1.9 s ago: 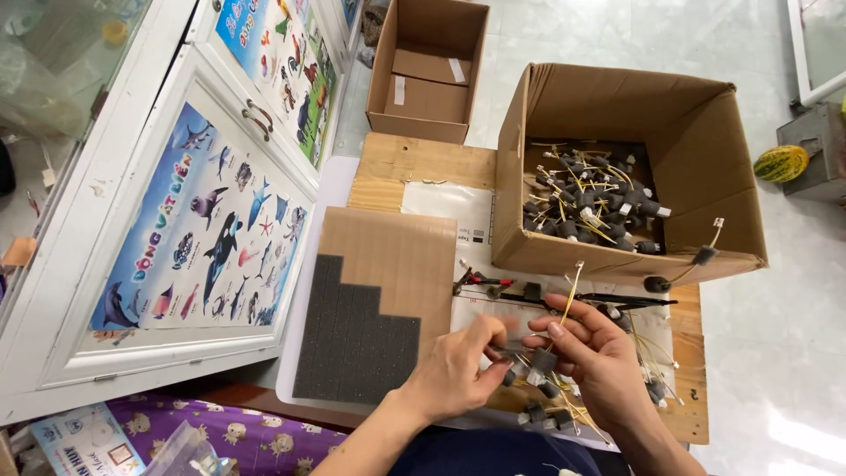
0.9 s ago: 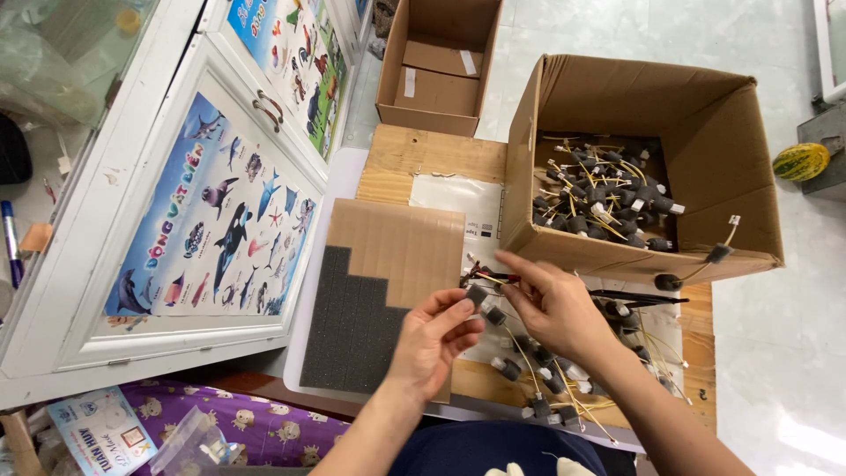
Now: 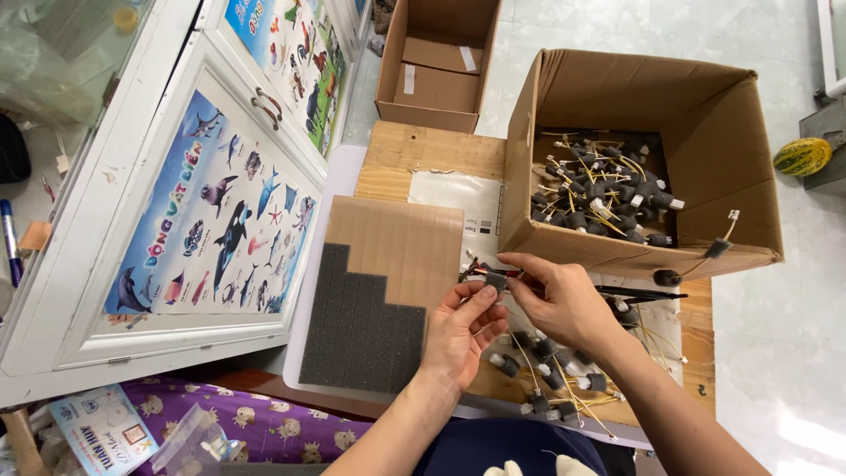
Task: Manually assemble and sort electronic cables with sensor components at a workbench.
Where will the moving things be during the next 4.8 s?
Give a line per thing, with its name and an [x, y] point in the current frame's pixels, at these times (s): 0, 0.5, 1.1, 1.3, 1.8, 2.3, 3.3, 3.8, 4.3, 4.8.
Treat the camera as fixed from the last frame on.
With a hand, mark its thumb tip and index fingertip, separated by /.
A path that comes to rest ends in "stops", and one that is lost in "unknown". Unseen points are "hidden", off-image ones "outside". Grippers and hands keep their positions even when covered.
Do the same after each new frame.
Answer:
yellow cable with foam-wrapped sensor: [513, 274] [518, 275] [512, 310] [511, 316] [514, 330] [563, 262] hidden hidden hidden hidden
small dark gray foam strip: [496, 280] [499, 287] [497, 318] [495, 316] [492, 324] [518, 263] hidden hidden hidden hidden
small dark gray foam strip: hidden hidden hidden hidden hidden hidden [334, 274] [331, 274] [439, 284] [491, 294]
left hand: [485, 291]/[483, 286] [473, 285]/[492, 305] [486, 313]/[494, 292] [491, 325]/[485, 286] [436, 281]/[477, 275] [497, 324]/[488, 273] [467, 312]/[474, 302] [335, 285]/[338, 260] [437, 300]/[429, 282] [484, 301]/[479, 297]
right hand: [512, 285]/[504, 258] [516, 282]/[517, 272] [520, 320]/[518, 305] [524, 329]/[521, 315] [514, 349]/[509, 326] [568, 268]/[565, 264] [496, 288]/[491, 276] [499, 297]/[492, 285] [509, 292]/[502, 276] [510, 290]/[507, 277]

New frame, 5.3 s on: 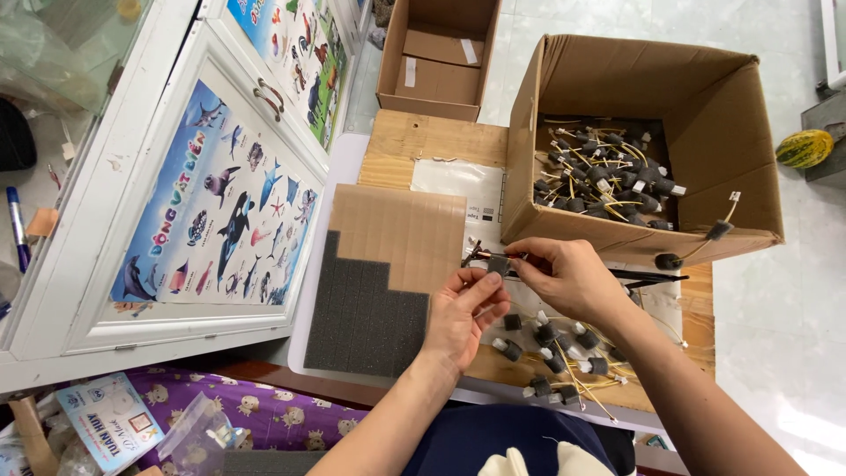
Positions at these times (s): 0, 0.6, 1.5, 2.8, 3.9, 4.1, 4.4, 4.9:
yellow cable with foam-wrapped sensor: [510, 257] [515, 251] [522, 284] hidden hidden hidden hidden hidden
small dark gray foam strip: [332, 243] [332, 243] [332, 243] [332, 243] [362, 232] [367, 230] [503, 267] [504, 262]
left hand: [493, 278]/[492, 277] [475, 263]/[496, 288] [490, 283]/[489, 223] [490, 253]/[486, 249] [336, 261]/[308, 238] [366, 245]/[356, 242] [491, 279]/[491, 272] [496, 262]/[492, 265]
right hand: [515, 264]/[510, 252] [519, 260]/[518, 250] [523, 292]/[527, 287] [515, 271]/[509, 263] [513, 271]/[507, 238] [515, 267]/[512, 237] [519, 265]/[516, 245] [521, 266]/[517, 244]

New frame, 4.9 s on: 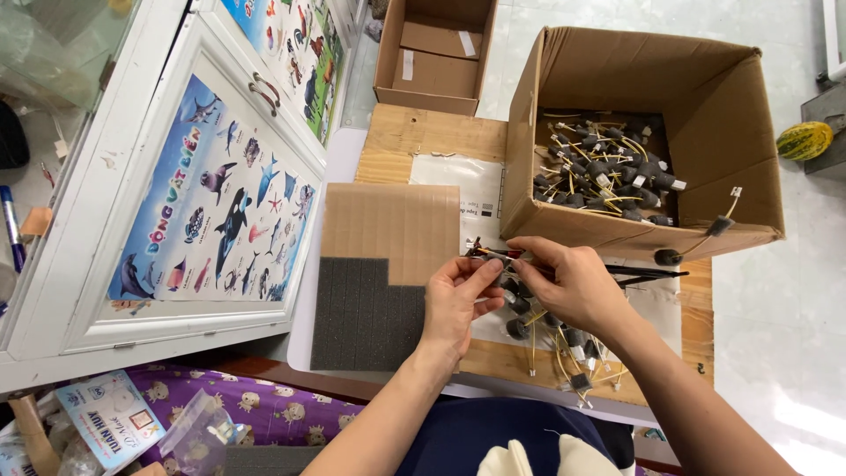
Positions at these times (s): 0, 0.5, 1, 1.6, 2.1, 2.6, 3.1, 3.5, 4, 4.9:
yellow cable with foam-wrapped sensor: [510, 258] [522, 248] [514, 280] [519, 278] [514, 288] [520, 298] hidden hidden hidden hidden
yellow cable with foam-wrapped sensor: hidden hidden hidden hidden [498, 380] [498, 380] [501, 383] [501, 365] [507, 304] [511, 256]
small dark gray foam strip: [501, 263] [500, 256] [498, 280] [504, 283] [498, 284] [503, 298] hidden hidden hidden hidden
small dark gray foam strip: hidden hidden hidden hidden hidden hidden [425, 303] [425, 303] [422, 298] [498, 265]
left hand: [493, 263]/[489, 265] [456, 240]/[508, 261] [497, 286]/[498, 253] [503, 301]/[502, 255] [455, 253]/[484, 230] [502, 311]/[498, 246] [484, 399]/[472, 381] [484, 382]/[492, 376] [439, 300]/[432, 286] [487, 278]/[487, 267]
right hand: [518, 267]/[515, 245] [528, 262]/[530, 250] [522, 287]/[522, 277] [526, 291]/[529, 276] [521, 305]/[514, 285] [525, 296]/[526, 307] [618, 183]/[632, 134] [507, 373]/[500, 367] [511, 321]/[502, 311] [517, 263]/[513, 249]

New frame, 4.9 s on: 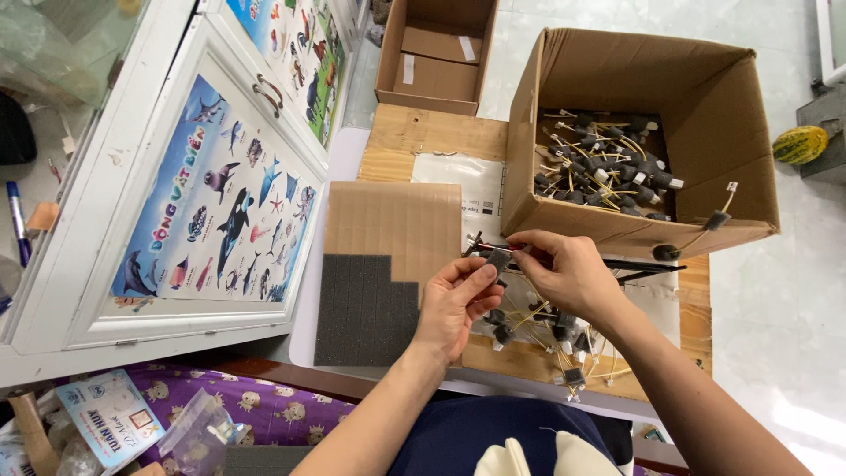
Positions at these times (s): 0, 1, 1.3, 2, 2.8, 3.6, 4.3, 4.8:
yellow cable with foam-wrapped sensor: [512, 249] [515, 256] [514, 271] [522, 281] hidden hidden hidden hidden
yellow cable with foam-wrapped sensor: hidden hidden hidden hidden [527, 298] [532, 302] [532, 302] [538, 316]
yellow cable with foam-wrapped sensor: [706, 230] [706, 230] [706, 230] [706, 230] [706, 230] [666, 220] [745, 126] hidden
small dark gray foam strip: [498, 259] [496, 240] [494, 272] [502, 281] hidden hidden hidden hidden
left hand: [488, 273]/[488, 261] [426, 221]/[506, 244] [498, 278]/[494, 241] [507, 293]/[503, 237] [520, 306]/[512, 308] [522, 313]/[517, 316] [522, 309]/[518, 315] [540, 329]/[534, 323]
right hand: [517, 257]/[514, 244] [524, 260]/[523, 249] [521, 276]/[522, 266] [526, 277]/[526, 292] [583, 232]/[582, 220] [667, 219]/[639, 228] [796, 136]/[809, 108] [543, 314]/[543, 337]

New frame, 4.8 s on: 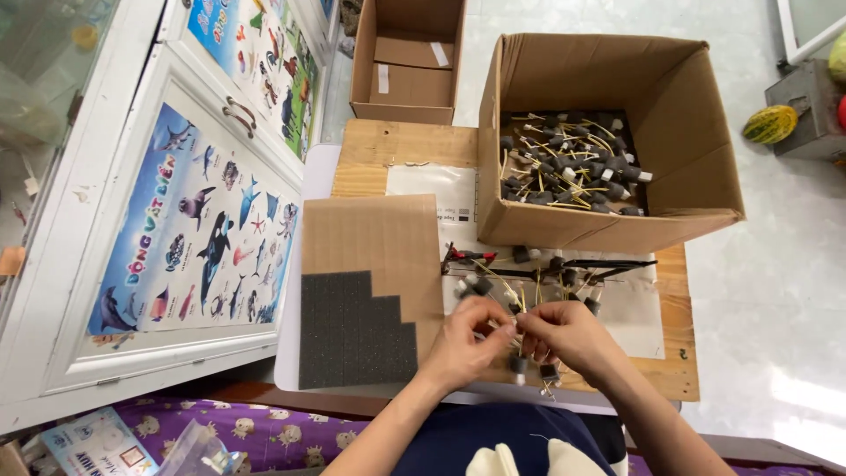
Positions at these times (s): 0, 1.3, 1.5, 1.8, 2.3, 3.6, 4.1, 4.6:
yellow cable with foam-wrapped sensor: [513, 321] [470, 256] [474, 260] [476, 258] [477, 259] [477, 290] [490, 300] hidden
small dark gray foam strip: [394, 309] [385, 312] [382, 320] [428, 291] [467, 267] [457, 278] [475, 298] hidden
left hand: [514, 336]/[509, 329] [381, 329]/[382, 306] [383, 331]/[375, 304] [423, 300]/[415, 290] [457, 277]/[454, 275] [409, 254]/[444, 235] [478, 319]/[462, 246] [501, 335]/[496, 319]
right hand: [518, 318]/[520, 342] [468, 270]/[465, 230] [476, 269]/[474, 244] [480, 266]/[479, 253] [480, 265]/[477, 252] [486, 297]/[488, 284] [497, 293]/[503, 311] [594, 176]/[600, 146]

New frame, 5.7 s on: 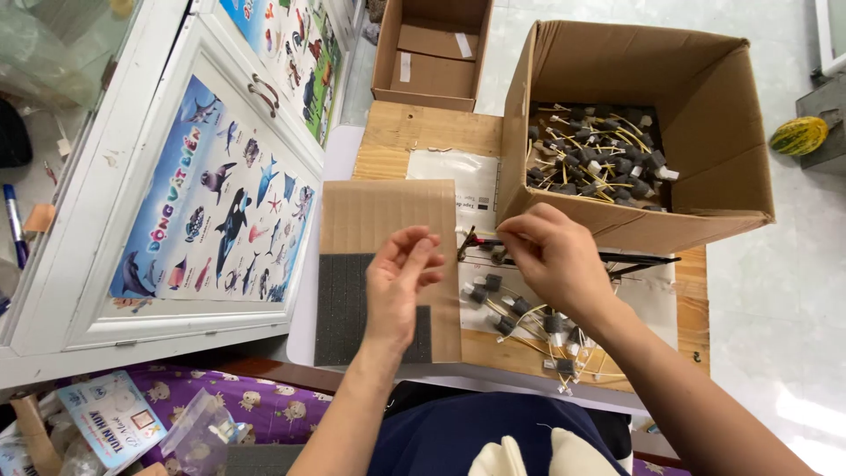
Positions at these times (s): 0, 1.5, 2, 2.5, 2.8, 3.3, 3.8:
yellow cable with foam-wrapped sensor: [500, 242] [511, 244] [514, 231] [514, 260] [513, 268] [586, 201] hidden
small dark gray foam strip: [424, 319] [497, 252] [495, 239] [494, 261] [493, 266] hidden hidden
left hand: [424, 244]/[426, 233] [491, 262]/[488, 266] [455, 243]/[506, 257] [493, 265]/[492, 230] [465, 243]/[483, 211] [510, 266]/[504, 232] [533, 310]/[533, 293]
right hand: [504, 237]/[504, 230] [514, 252]/[509, 238] [524, 239]/[524, 232] [520, 270]/[520, 259] [521, 277]/[520, 266] [578, 203]/[575, 197] [514, 303]/[505, 265]

